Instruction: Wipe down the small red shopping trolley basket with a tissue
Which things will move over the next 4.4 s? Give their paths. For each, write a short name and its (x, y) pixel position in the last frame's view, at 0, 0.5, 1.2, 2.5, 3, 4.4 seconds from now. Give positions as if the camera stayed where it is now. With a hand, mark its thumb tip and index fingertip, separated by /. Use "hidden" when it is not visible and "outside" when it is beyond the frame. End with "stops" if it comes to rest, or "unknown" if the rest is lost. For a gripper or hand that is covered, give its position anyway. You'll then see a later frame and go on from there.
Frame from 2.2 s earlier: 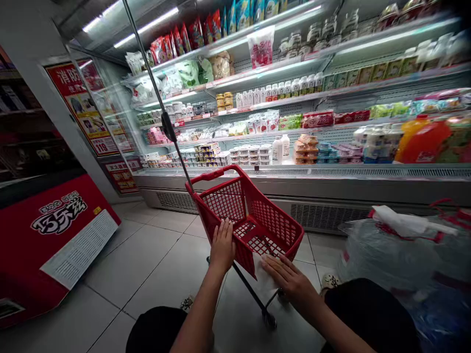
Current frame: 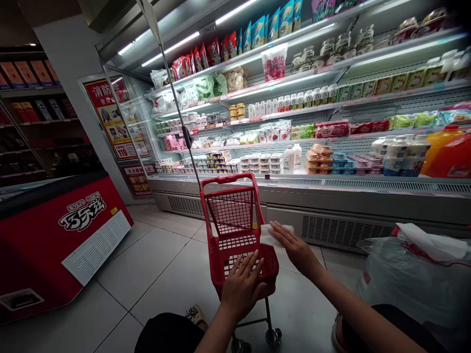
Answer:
small red shopping trolley: (237, 239) (237, 241) (244, 231) (256, 229) (255, 229) (252, 230)
white tissue: (275, 234) (265, 238) (253, 256) (273, 228) (297, 204) (249, 252)
left hand: (264, 283)/(265, 260) (254, 293)/(263, 270) (252, 273)/(239, 247) (238, 264)/(233, 242) (238, 265)/(235, 243) (241, 269)/(231, 244)
right hand: (287, 243)/(269, 231) (274, 243)/(259, 237) (254, 265)/(240, 253) (284, 233)/(270, 223) (309, 210)/(295, 202) (255, 258)/(240, 251)

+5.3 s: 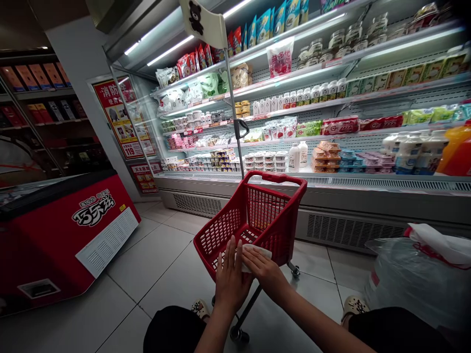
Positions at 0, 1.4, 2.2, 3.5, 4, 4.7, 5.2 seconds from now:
small red shopping trolley: (252, 227) (251, 233) (247, 231) (241, 228) (245, 227) (243, 236) (241, 238)
white tissue: (255, 257) (268, 250) (277, 263) (272, 271) (283, 259) (296, 252) (273, 249)
left hand: (250, 268)/(241, 244) (261, 276)/(252, 245) (245, 270)/(245, 244) (259, 281)/(253, 247) (259, 259)/(263, 235) (245, 253)/(243, 230) (240, 255)/(243, 234)
right hand: (253, 265)/(238, 254) (272, 255)/(258, 244) (291, 271)/(273, 255) (279, 281)/(260, 268) (296, 273)/(279, 251) (306, 263)/(293, 244) (277, 258)/(261, 242)

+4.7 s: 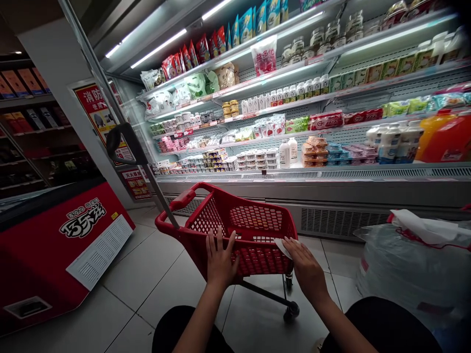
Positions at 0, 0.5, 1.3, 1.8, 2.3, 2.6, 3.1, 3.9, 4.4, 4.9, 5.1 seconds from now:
small red shopping trolley: (234, 235) (232, 237) (224, 238) (215, 245) (217, 243) stops
white tissue: (286, 247) (263, 246) (242, 244) (248, 247) (224, 248) (223, 248) (223, 247) (176, 250) (208, 248) (228, 251) (235, 249)
left hand: (238, 252)/(233, 230) (233, 255)/(234, 233) (220, 257)/(222, 233) (204, 262)/(203, 238) (206, 261)/(203, 236) (205, 262)/(205, 236) (247, 258)/(241, 235) (183, 260)/(187, 241) (220, 258)/(222, 240) (208, 256)/(213, 229) (203, 256)/(205, 235)
right hand: (296, 257)/(283, 240) (268, 254)/(252, 240) (242, 253)/(225, 239) (253, 254)/(238, 241) (223, 256)/(207, 242) (224, 256)/(206, 242) (236, 258)/(227, 241) (244, 262)/(241, 239) (240, 265)/(238, 239) (236, 256)/(218, 244) (244, 256)/(230, 243)

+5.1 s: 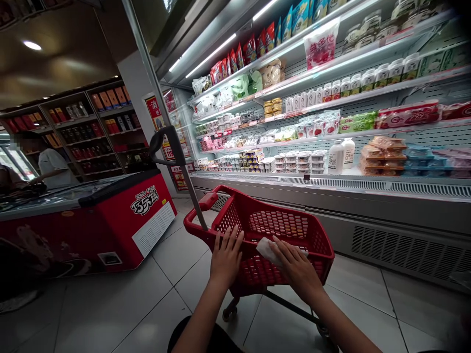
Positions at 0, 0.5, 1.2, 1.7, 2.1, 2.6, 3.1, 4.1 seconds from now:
white tissue: (275, 252) (259, 249) (305, 251) (268, 247) (296, 248) (300, 260) (307, 268) (307, 278)
left hand: (242, 250)/(245, 231) (247, 253)/(247, 229) (247, 259)/(255, 234) (249, 258)/(254, 232) (246, 257)/(252, 230) (274, 255)/(265, 231) (288, 254)/(276, 231) (277, 255)/(261, 231)
right hand: (285, 261)/(270, 244) (259, 254)/(245, 236) (321, 264)/(305, 245) (267, 254)/(256, 235) (315, 262)/(296, 244) (320, 274)/(300, 253) (335, 283)/(310, 264) (315, 286)/(294, 275)

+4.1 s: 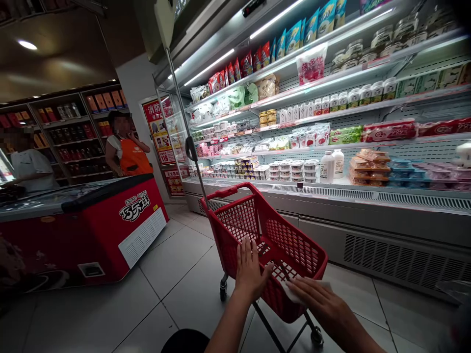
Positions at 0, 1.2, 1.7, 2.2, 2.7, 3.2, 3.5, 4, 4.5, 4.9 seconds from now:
white tissue: (303, 290) (324, 263) (294, 284) (315, 268) (280, 294) (282, 270) (283, 251) (273, 266) (283, 245) (276, 250)
left hand: (273, 266)/(256, 241) (271, 271)/(263, 248) (275, 275)/(260, 249) (262, 271)/(256, 248) (275, 283)/(262, 253) (276, 293)/(258, 257) (271, 295)/(258, 264) (266, 290)/(262, 264) (255, 288)/(267, 270) (256, 282)/(263, 260)
right hand: (311, 299)/(290, 287) (340, 276)/(315, 259) (295, 295)/(275, 284) (328, 280)/(307, 266) (286, 301)/(269, 292) (280, 283)/(264, 271) (290, 258)/(273, 251) (283, 271)/(266, 264) (288, 251)/(274, 244) (288, 256)/(271, 247)

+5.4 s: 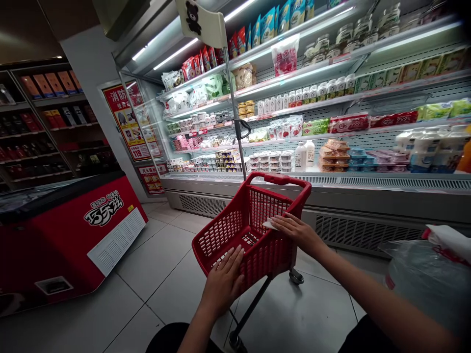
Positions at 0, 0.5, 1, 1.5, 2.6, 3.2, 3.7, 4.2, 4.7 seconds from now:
small red shopping trolley: (252, 230) (254, 229) (254, 229) (254, 228) (260, 226) (264, 221) (267, 229) (273, 234) (267, 236)
white tissue: (274, 224) (283, 220) (282, 222) (286, 216) (265, 248) (275, 230) (284, 257) (281, 270) (262, 265)
left hand: (241, 274)/(244, 251) (245, 276)/(245, 251) (248, 278)/(246, 251) (249, 275)/(248, 250) (263, 272)/(250, 243) (260, 262)/(252, 236) (259, 270)/(257, 239) (260, 265)/(260, 242) (255, 268)/(249, 242)
right hand: (287, 229)/(270, 222) (291, 228)/(274, 220) (288, 229)/(271, 221) (293, 225)/(277, 215) (267, 262)/(251, 250) (280, 237)/(265, 226) (299, 270)/(276, 259) (288, 284)/(267, 267) (251, 271)/(241, 253)

